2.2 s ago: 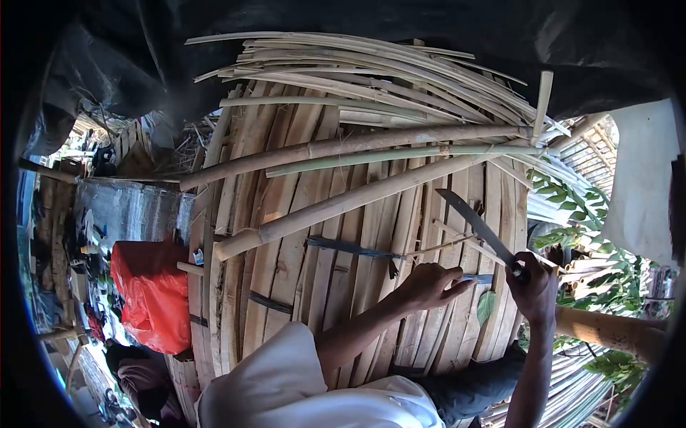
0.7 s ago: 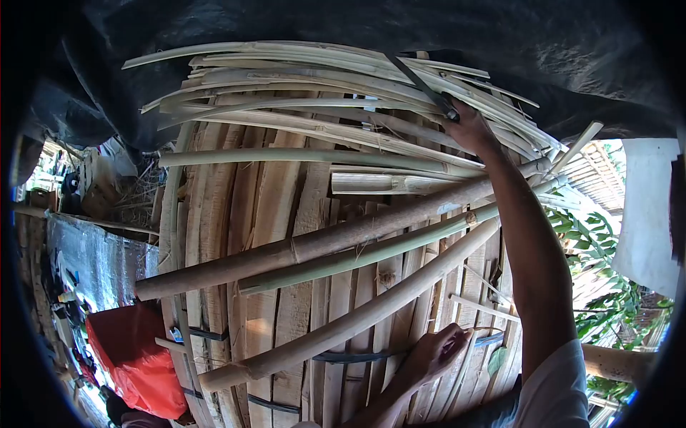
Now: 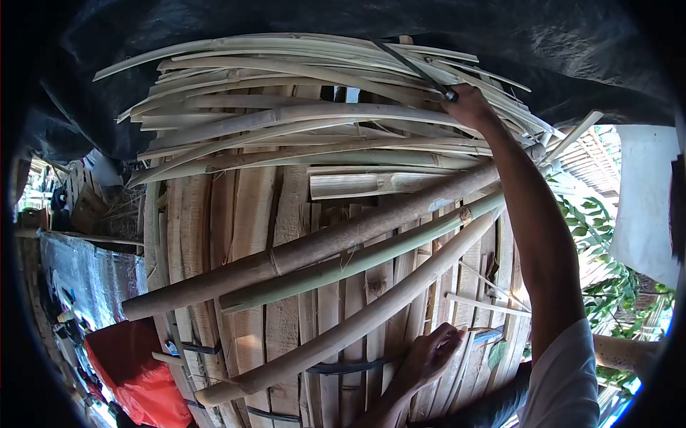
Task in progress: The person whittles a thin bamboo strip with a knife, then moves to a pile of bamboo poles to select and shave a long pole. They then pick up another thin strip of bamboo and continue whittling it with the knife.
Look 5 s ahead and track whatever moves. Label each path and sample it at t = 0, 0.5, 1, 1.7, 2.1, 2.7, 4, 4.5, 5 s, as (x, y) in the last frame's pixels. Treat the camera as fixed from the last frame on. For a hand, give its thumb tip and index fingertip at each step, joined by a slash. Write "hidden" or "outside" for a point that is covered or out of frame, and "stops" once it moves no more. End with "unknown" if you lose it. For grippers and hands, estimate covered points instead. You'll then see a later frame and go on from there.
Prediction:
long knife with black handle: (420, 73) (424, 75) (424, 75) (429, 70) (434, 17) (459, 5) (649, 234) (654, 250) (523, 359)
long bamboo slat with gray-brown back: (332, 66) (332, 66) (352, 64) (353, 51) (422, 16) (342, 12) (609, 174) (556, 177) (464, 342)
left hand: (462, 335)/(460, 333) (462, 335)/(459, 335) (459, 336)/(457, 335) (461, 334)/(458, 335) (462, 329)/(458, 336) (463, 328)/(458, 334) (478, 339)/(464, 342) (477, 335)/(468, 335) (501, 371)/(496, 330)
right hand: (441, 98)/(445, 93) (445, 97)/(441, 74) (444, 99)/(445, 77) (448, 94)/(454, 80) (448, 42)/(455, 27) (507, 40)/outside (632, 262)/(635, 226) (597, 324)/(604, 292) (514, 376)/(524, 364)

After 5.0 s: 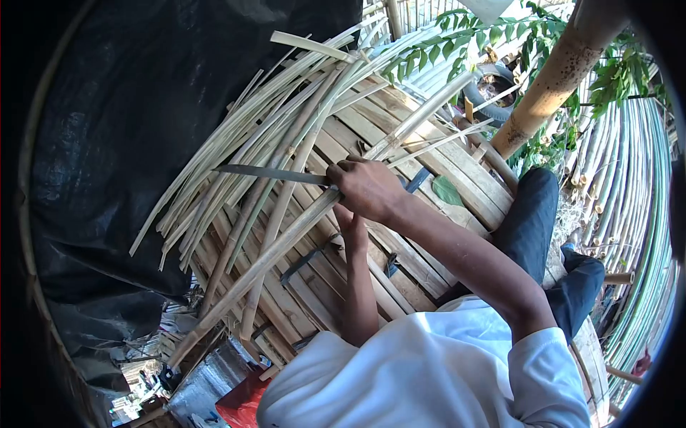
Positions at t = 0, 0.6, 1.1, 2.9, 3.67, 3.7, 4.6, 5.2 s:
long knife with black handle: (292, 177) (388, 189) (453, 217) hidden (583, 219) (580, 220) (581, 216) (559, 221)
long bamboo slat with gray-brown back: (327, 200) (401, 224) (403, 229) hidden (569, 222) stops
left hand: (362, 193)/(338, 176) (380, 269)/(363, 249) (377, 287)/(387, 304) unknown
right hand: (341, 187)/(336, 175) (424, 191)/(418, 178) (485, 226)/(489, 217) unknown

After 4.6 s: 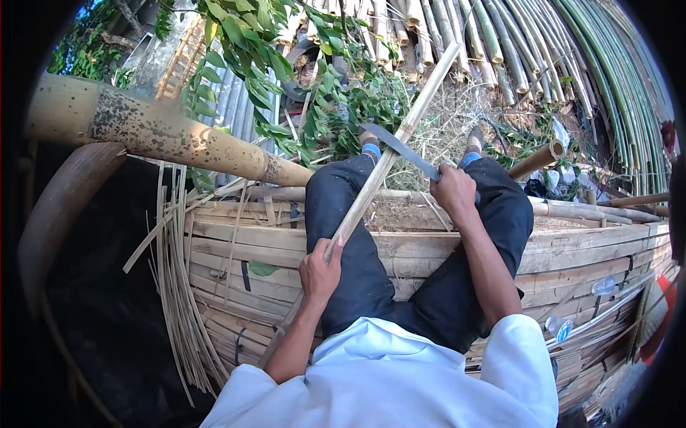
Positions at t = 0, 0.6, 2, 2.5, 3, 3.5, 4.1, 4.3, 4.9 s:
long knife with black handle: (407, 153) (375, 193) (402, 146) (462, 137) (473, 139) (472, 145) (442, 153) (450, 150) (454, 144)
long bamboo slat with gray-brown back: (362, 203) (368, 200) (370, 201) (398, 199) (402, 194) (417, 181) (418, 173) (419, 179) (407, 184)
left hand: (340, 237)/(333, 245) (345, 234)/(336, 241) (345, 234)/(334, 245) (358, 262)/(360, 266) (332, 269)/(330, 283) (335, 266)/(331, 285) (349, 259)/(346, 275) (347, 263)/(346, 280) (343, 249)/(342, 270)
right hand: (429, 181)/(435, 177) (411, 197)/(414, 194) (399, 180)/(395, 185) (431, 150)/(434, 164) (445, 142)/(449, 155) (448, 144)/(451, 158) (414, 165)/(421, 174) (422, 158)/(426, 166) (434, 152)/(423, 144)

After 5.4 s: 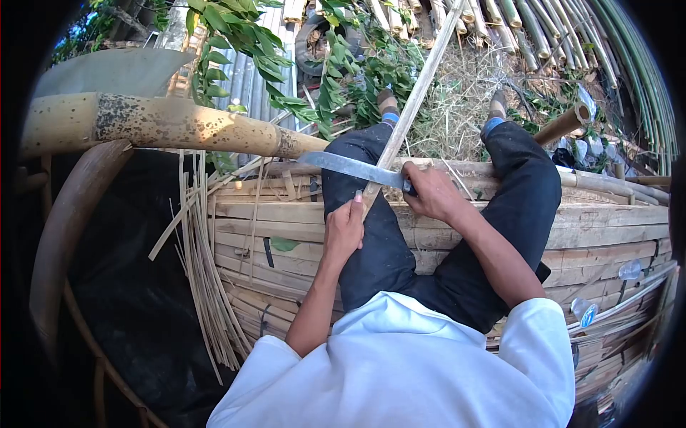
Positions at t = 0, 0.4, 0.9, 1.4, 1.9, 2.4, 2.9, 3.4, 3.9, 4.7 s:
long knife with black handle: (367, 172) (363, 175) (371, 173) (457, 93) (371, 179) (421, 113) (365, 177) (387, 155) (455, 90) (360, 196)
left hand: (358, 193)/(365, 216) (358, 192)/(365, 217) (358, 193)/(363, 213) (346, 203)/(357, 220) (362, 196)/(360, 218) (355, 201)/(355, 220) (362, 197)/(362, 217) (361, 200)/(359, 218) (356, 207)/(354, 222) (377, 205)/(365, 214)
right hand: (410, 190)/(409, 170) (400, 194)/(413, 185) (413, 181)/(419, 177) (467, 127)/(475, 134) (412, 182)/(420, 178) (448, 144)/(455, 145) (403, 184)/(409, 181) (426, 166)/(432, 162) (462, 128)/(468, 135) (401, 203)/(408, 196)

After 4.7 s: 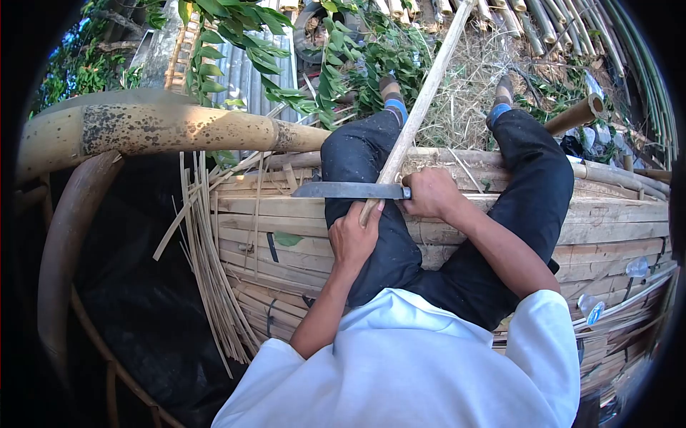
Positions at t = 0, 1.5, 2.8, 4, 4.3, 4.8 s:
long knife with black handle: (362, 190) (382, 148) (492, 90) (321, 175) (284, 226) (232, 269)
long bamboo slat with gray-brown back: (416, 118) (423, 106) (360, 185) (224, 358) (230, 332) (214, 343)
left hand: (380, 201)/(369, 209) (379, 205)/(367, 213) (305, 270)/(295, 270) (223, 359)/(213, 373) (236, 326)/(232, 344) (254, 303)/(249, 304)
right hand: (406, 197)/(413, 190) (422, 161)/(426, 157) (473, 96)/(448, 83) (298, 157)/(305, 176) (265, 212)/(266, 228) (219, 260)/(219, 268)

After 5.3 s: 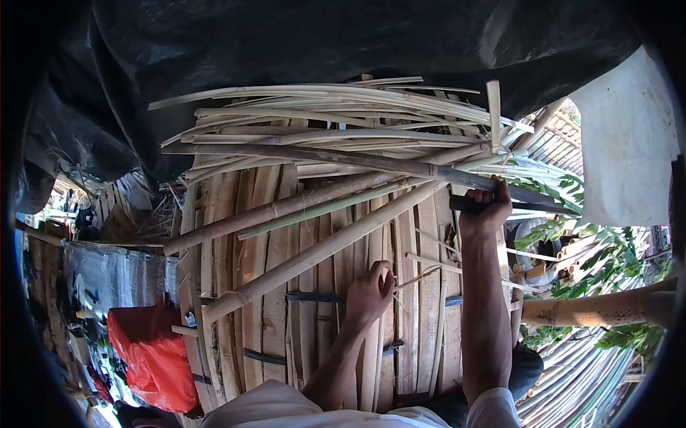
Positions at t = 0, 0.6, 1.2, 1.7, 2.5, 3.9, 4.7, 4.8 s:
long knife with black handle: (514, 205) (486, 169) (445, 111) (439, 103) (458, 107) (515, 80) (600, 114) (610, 124)
long bamboo slat with gray-brown back: (359, 159) (339, 152) (325, 147) stops
pale flat bamboo strip: (494, 116) (494, 116) (494, 116) (494, 116) (494, 116) (503, 109) (553, 147) (557, 151)
right hand: (503, 177)/(495, 175) (462, 173)/(461, 175) (447, 120)/(457, 125) (433, 109)/(443, 113) (446, 125)/(450, 126) (494, 86)/(518, 89) (585, 117)/(585, 126) (593, 127)/(593, 131)

